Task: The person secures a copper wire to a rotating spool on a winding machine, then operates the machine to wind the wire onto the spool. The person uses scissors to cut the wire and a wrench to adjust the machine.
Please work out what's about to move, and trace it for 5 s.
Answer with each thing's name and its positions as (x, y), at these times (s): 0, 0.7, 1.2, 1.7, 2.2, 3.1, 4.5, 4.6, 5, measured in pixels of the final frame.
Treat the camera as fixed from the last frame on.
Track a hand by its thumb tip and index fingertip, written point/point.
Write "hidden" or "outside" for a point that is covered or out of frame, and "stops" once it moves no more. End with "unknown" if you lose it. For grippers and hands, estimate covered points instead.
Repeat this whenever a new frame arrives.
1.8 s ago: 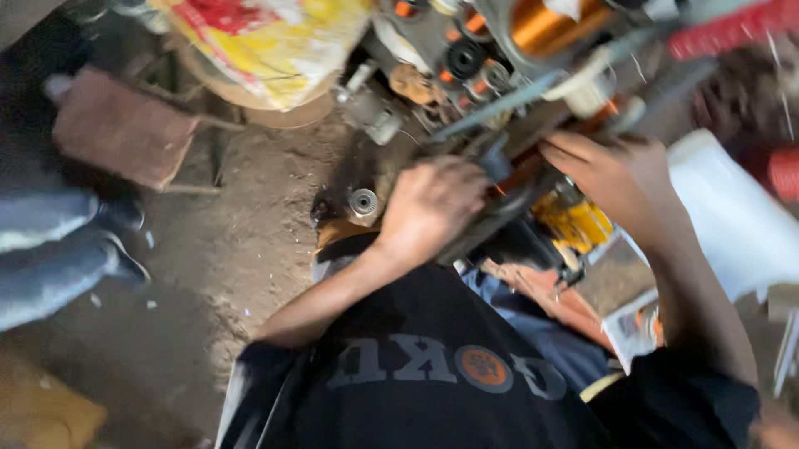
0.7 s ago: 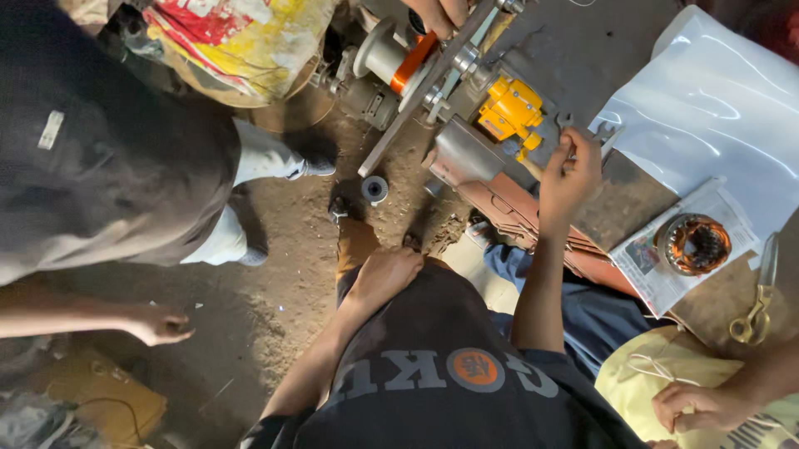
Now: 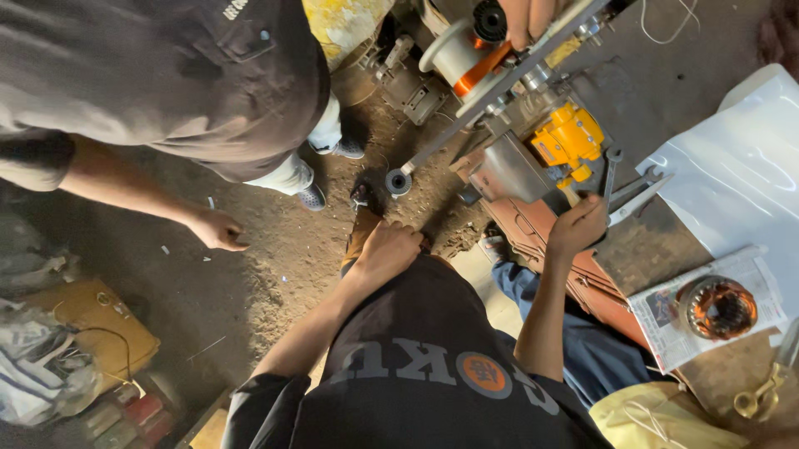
winding arm with two spools and copper coil: (489, 77) (488, 73) (512, 34) (565, 39) (576, 20) (578, 8) (540, 45) (545, 45) (540, 38)
left hand: (416, 252)/(414, 243) (430, 239)/(427, 232) (404, 159)/(398, 147) (326, 223)/(324, 223) (342, 237)/(342, 232) (336, 241)/(334, 242) (508, 30)/(509, 31) (513, 34)/(513, 34) (511, 42)/(507, 46)
right hand: (594, 200)/(582, 199) (592, 183)/(580, 189) (586, 178)/(584, 177) (615, 175)/(601, 173) (625, 169)/(602, 178) (709, 136)/(693, 130) (691, 46)/(685, 48) (706, 52)/(708, 49) (685, 68)/(686, 68)

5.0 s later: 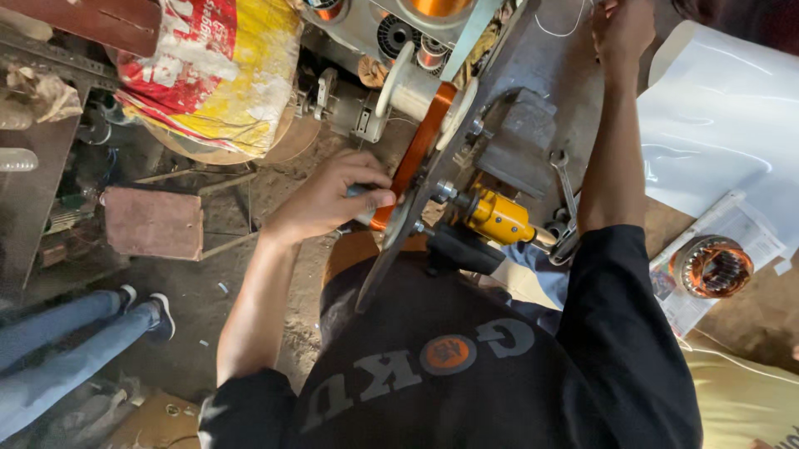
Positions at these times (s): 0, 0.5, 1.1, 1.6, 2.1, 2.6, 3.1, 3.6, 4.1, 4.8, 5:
winding arm with two spools and copper coil: (422, 156) (419, 174) (435, 152) (456, 182) (449, 176) (382, 176) (360, 212) (379, 165) (432, 164) (466, 174) (466, 174)
piece of white string: (559, 30) (577, 88) (615, 218) hidden hidden hidden hidden hidden (601, 41) (619, 137) (604, 162)
left hand: (392, 203)/(392, 191) (407, 203)/(418, 198) (415, 183)/(430, 178) (419, 197)/(427, 175) (380, 171)/(385, 157) (340, 186)/(339, 167) (313, 200)/(306, 193) (336, 156)/(339, 149) (385, 186)/(379, 158) (477, 233)/(491, 166) (530, 274)/(556, 238)
right hand: (602, 10)/(603, 7) (668, 159)/(673, 158) (576, 326)/(583, 321) (537, 314)/(542, 313) (621, 222)/(631, 211) unknown

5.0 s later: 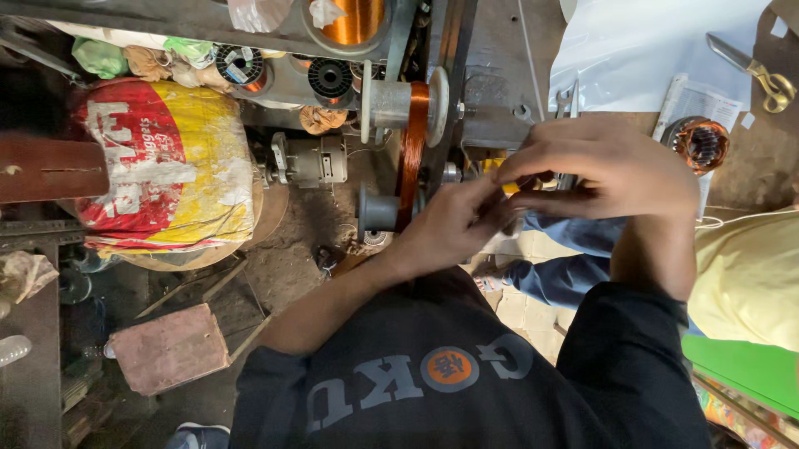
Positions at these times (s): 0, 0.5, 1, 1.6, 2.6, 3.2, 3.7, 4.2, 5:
piece of white string: (534, 81) (467, 215) (498, 166) (505, 118) (490, 121) (492, 126) (488, 131) (431, 187) (429, 173)
left hand: (521, 212)/(528, 170) (462, 287)/(453, 285) (425, 261)/(420, 250) (400, 170)/(401, 143) (399, 174)/(403, 149) (400, 180)/(411, 165) (392, 179)/(391, 165) (412, 188)/(412, 171) (390, 179)/(388, 168)
right hand: (526, 201)/(511, 172) (466, 315)/(440, 258) (461, 252)/(471, 232) (475, 193)/(484, 185) (459, 185)/(472, 172) (443, 180)/(453, 168) (444, 194)/(459, 185) (433, 206)/(450, 191) (452, 174)/(463, 170)

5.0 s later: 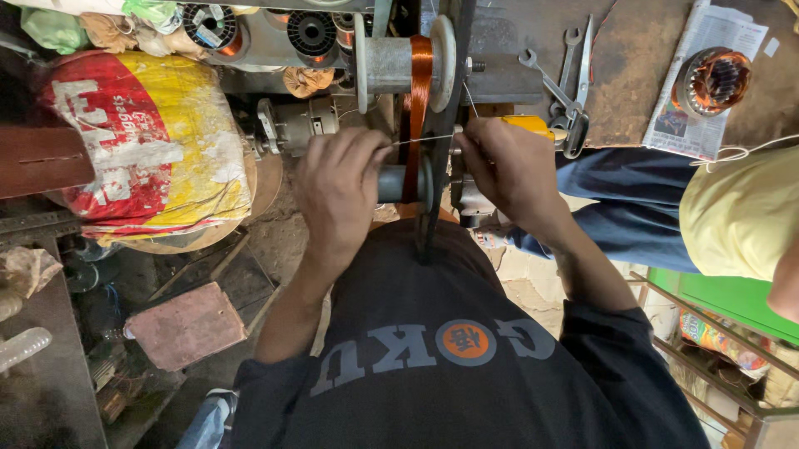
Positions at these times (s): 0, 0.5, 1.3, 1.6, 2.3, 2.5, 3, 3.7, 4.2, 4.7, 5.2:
winding arm with two spools and copper coil: (422, 118) (422, 118) (419, 83) (406, 102) (409, 105) (409, 111) (403, 107) (411, 130) stops
piece of white string: (431, 138) (441, 162) (422, 151) (415, 147) (419, 129) (439, 122) (437, 135) (435, 147) (453, 148) (440, 148) (441, 152)
left hand: (388, 149)/(385, 137) (413, 165)/(405, 153) (419, 173)/(422, 151) (412, 176)/(415, 151) (414, 172)/(417, 148) (414, 172)/(419, 149) (414, 165)/(410, 151) (402, 165)/(404, 145) (407, 164)/(406, 142) (406, 167)/(402, 148) (417, 182)/(407, 157)
right hand: (457, 137)/(468, 132) (470, 193)/(467, 186) (316, 124)/(342, 134) (427, 154)/(407, 137) (432, 149)/(439, 130) (432, 142)/(438, 129) (431, 155)/(415, 138) (424, 167)/(425, 158) (422, 159)/(434, 147) (425, 170)/(425, 159) (427, 170)/(427, 161)

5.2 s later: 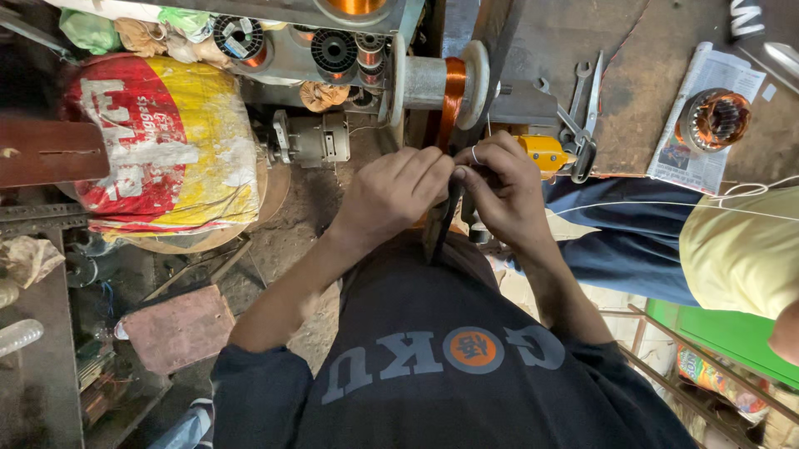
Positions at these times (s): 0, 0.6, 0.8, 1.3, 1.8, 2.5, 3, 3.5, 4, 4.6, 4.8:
black-handled scissors: (591, 127) (591, 127) (591, 127) (591, 127) (591, 127) (591, 125) (609, 151) (645, 140) (635, 244) (461, 233) (453, 222)
piece of white string: (474, 155) (466, 176) (451, 185) (473, 163) (449, 193) (429, 157) (425, 170) (430, 162) (436, 152) stops
left hand: (450, 181)/(443, 156) (426, 150)/(413, 133) (426, 150)/(410, 134) (423, 168)/(421, 155) (430, 180)/(427, 166) (406, 169)/(404, 155) (404, 175)/(408, 165) (406, 183)/(413, 177) (410, 163)/(412, 148) (407, 156)/(402, 150) (406, 161)/(399, 159)
right hand: (459, 172)/(459, 163) (461, 187)/(453, 162) (453, 194)/(437, 162) (469, 178)/(463, 154) (457, 221)/(465, 204) (569, 155)/(592, 134) (600, 159)/(593, 157) (625, 153)/(642, 135) (586, 314)/(586, 234) (502, 317)/(437, 293) (480, 294)/(422, 270)

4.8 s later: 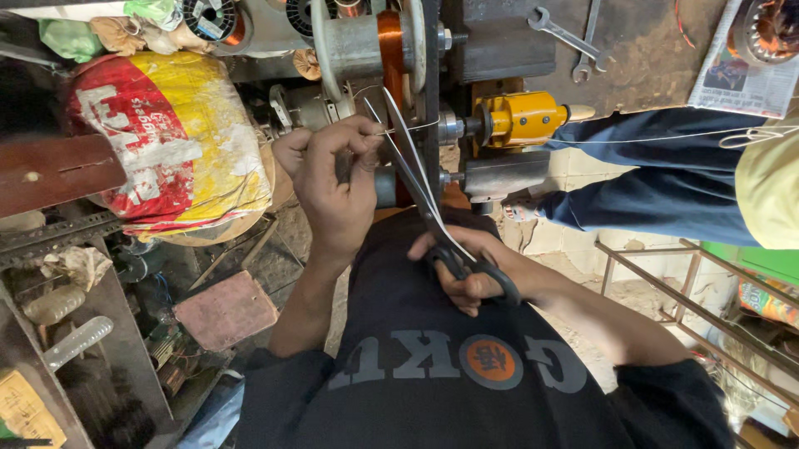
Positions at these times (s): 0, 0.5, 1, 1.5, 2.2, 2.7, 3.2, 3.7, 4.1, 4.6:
black-handled scissors: (431, 212) (411, 202) (411, 193) (495, 216) (669, 49) outside (589, 15) stops
winding arm with two spools and copper coil: (403, 102) (403, 102) (403, 102) (403, 102) (403, 102) (403, 102) (399, 101) (394, 86) (396, 106) (396, 123)
piece of white string: (417, 126) (414, 128) (415, 125) (452, 74) outside outside outside hidden hidden hidden
left hand: (377, 142)/(365, 144) (380, 145)/(357, 175) (382, 149)/(353, 191) (441, 92)/(407, 130) (554, 99)/(575, 69) (392, 111)/(401, 103) (400, 127)/(414, 129) (404, 151)/(403, 146) (389, 153)/(391, 141) (368, 165)/(383, 150)
right hand: (470, 286)/(415, 256) (435, 285)/(396, 244) (430, 293)/(396, 243) (515, 312)/(473, 220) (626, 101)/(677, 57) (601, 48)/(619, 0) (668, 12)/outside (599, 48)/(595, 35) (463, 154)/(463, 137) (419, 175)/(414, 150)

